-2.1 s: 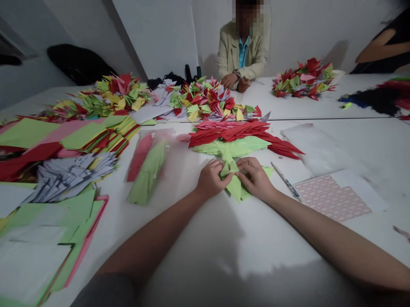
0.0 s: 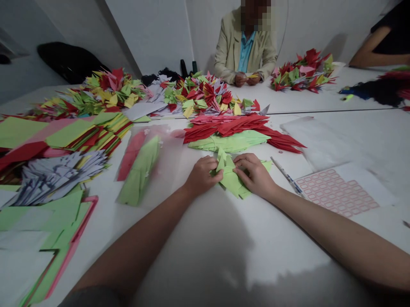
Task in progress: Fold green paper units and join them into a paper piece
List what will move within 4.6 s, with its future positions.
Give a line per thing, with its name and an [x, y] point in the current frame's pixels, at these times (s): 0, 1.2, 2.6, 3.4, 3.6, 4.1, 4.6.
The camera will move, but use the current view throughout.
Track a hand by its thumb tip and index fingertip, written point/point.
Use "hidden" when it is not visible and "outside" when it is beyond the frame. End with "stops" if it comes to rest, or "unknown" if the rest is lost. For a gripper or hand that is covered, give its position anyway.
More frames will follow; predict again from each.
folded green paper unit: [224, 164] [232, 162] [223, 159] [231, 170] [232, 161] [237, 163] [230, 156]
left hand: [222, 170]/[214, 176] [215, 167]/[222, 153] [218, 167]/[216, 170] [223, 174]/[218, 179] [224, 172]/[219, 176] [227, 171]/[225, 172] [223, 169]/[223, 165]
right hand: [235, 170]/[234, 170] [244, 166]/[243, 163] [238, 172]/[239, 172] [238, 172]/[242, 174] [238, 170]/[242, 172] [268, 154]/[264, 159] [251, 160]/[250, 157]

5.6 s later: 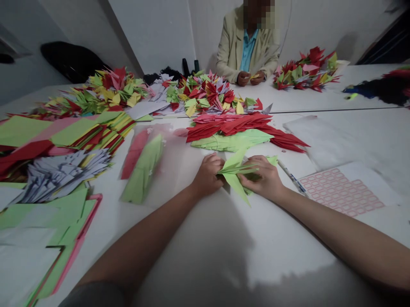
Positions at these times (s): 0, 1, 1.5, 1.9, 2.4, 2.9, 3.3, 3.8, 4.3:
folded green paper unit: [234, 170] [239, 162] [236, 162] [237, 165] [236, 170] [240, 163] [244, 161] [255, 152] [247, 158]
left hand: [226, 177]/[228, 178] [220, 164]/[223, 162] [227, 167]/[228, 164] [232, 171]/[232, 167] [231, 171]/[234, 172] [231, 167]/[228, 169] [237, 182]/[234, 166] [221, 157]/[222, 152] [220, 167]/[227, 157]
right hand: [240, 176]/[241, 175] [246, 167]/[249, 156] [246, 166]/[245, 161] [245, 171]/[241, 169] [244, 172]/[240, 171] [248, 163]/[253, 150] [253, 160]/[260, 143] [265, 150]/[274, 137] [261, 152]/[268, 150]

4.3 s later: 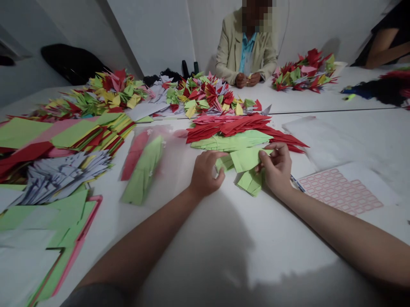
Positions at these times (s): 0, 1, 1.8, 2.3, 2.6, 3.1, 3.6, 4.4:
folded green paper unit: [247, 159] [238, 172] [233, 153] [232, 152] [234, 153] [238, 168] [239, 168] [237, 173]
left hand: [221, 168]/[227, 157] [232, 175]/[235, 171] [220, 162]/[220, 160] [220, 162]/[218, 161] [220, 162]/[219, 161] [225, 168]/[230, 164] [232, 173]/[234, 168] [231, 172]/[233, 173]
right hand: [261, 153]/[267, 150] [243, 174]/[239, 172] [249, 169]/[247, 164] [255, 162]/[250, 147] [256, 157]/[250, 151] [249, 171]/[245, 168] [247, 173]/[246, 171] [245, 179]/[242, 177]

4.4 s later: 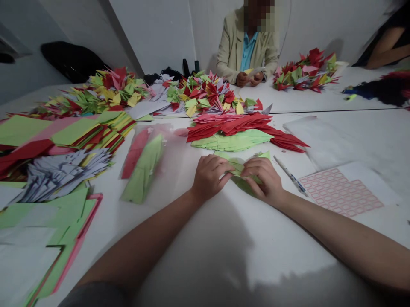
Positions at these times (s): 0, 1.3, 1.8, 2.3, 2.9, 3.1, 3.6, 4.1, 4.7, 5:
folded green paper unit: [237, 172] [237, 171] [235, 170] [242, 167] [241, 169] [241, 163] [238, 165] [236, 168] [236, 173] [236, 171]
right hand: [246, 178]/[242, 176] [246, 175]/[243, 172] [246, 175]/[242, 172] [250, 170]/[248, 169] [245, 170]/[242, 168] [244, 169]/[254, 148] [244, 170]/[242, 168] [247, 170]/[243, 168] [242, 176]/[241, 173] [244, 175]/[240, 172]

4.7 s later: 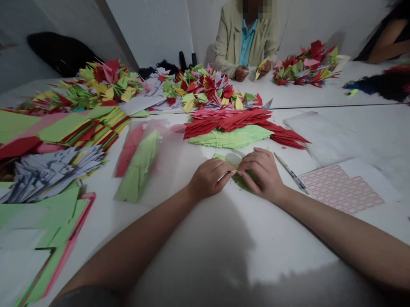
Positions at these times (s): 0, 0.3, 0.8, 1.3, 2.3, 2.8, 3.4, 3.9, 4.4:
folded green paper unit: [235, 171] [235, 169] [236, 168] [241, 169] [243, 160] [241, 162] [239, 155] [232, 170] [231, 171]
folded green paper unit: [220, 157] [220, 157] [220, 157] [224, 163] [211, 144] [211, 144] [210, 144] [205, 145] [205, 147]
left hand: [232, 174]/[234, 173] [230, 173]/[234, 171] [229, 172]/[233, 170] [222, 173]/[227, 148] [201, 143]/[201, 145] [200, 144]/[201, 145] [198, 144]/[200, 145] stops
right hand: [241, 173]/[241, 171] [243, 172]/[239, 170] [241, 171]/[240, 165] [247, 171]/[244, 168] [248, 159]/[249, 157] [244, 164]/[248, 162] [252, 169]/[248, 165] [242, 186]/[239, 184] [240, 187]/[238, 186]

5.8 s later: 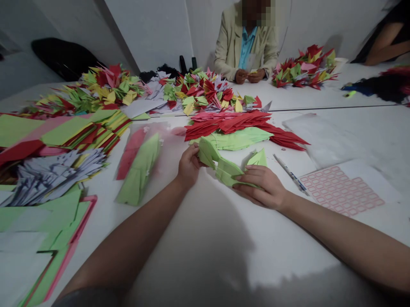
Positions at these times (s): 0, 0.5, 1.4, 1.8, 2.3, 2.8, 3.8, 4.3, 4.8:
folded green paper unit: [230, 173] [236, 155] [237, 154] [238, 153] [239, 151] [241, 147] [242, 144] [239, 147] [240, 150]
folded green paper unit: [208, 153] [213, 152] [213, 152] [213, 151] [214, 150] [216, 150] [217, 149] [218, 151] [221, 151]
left hand: [200, 149]/[201, 150] [205, 149]/[210, 157] [204, 150]/[209, 157] [203, 150]/[209, 156] [204, 151]/[210, 155] [207, 151]/[209, 158] [207, 151]/[210, 156] [208, 152]/[211, 158] [216, 152]/[214, 157]
right hand: [240, 191]/[237, 190] [249, 166]/[249, 163] [256, 159]/[256, 156] [255, 160]/[255, 156] [256, 157]/[256, 154] [259, 152]/[260, 151] [259, 150]/[259, 148] [255, 153]/[256, 151] [259, 153]/[269, 135]

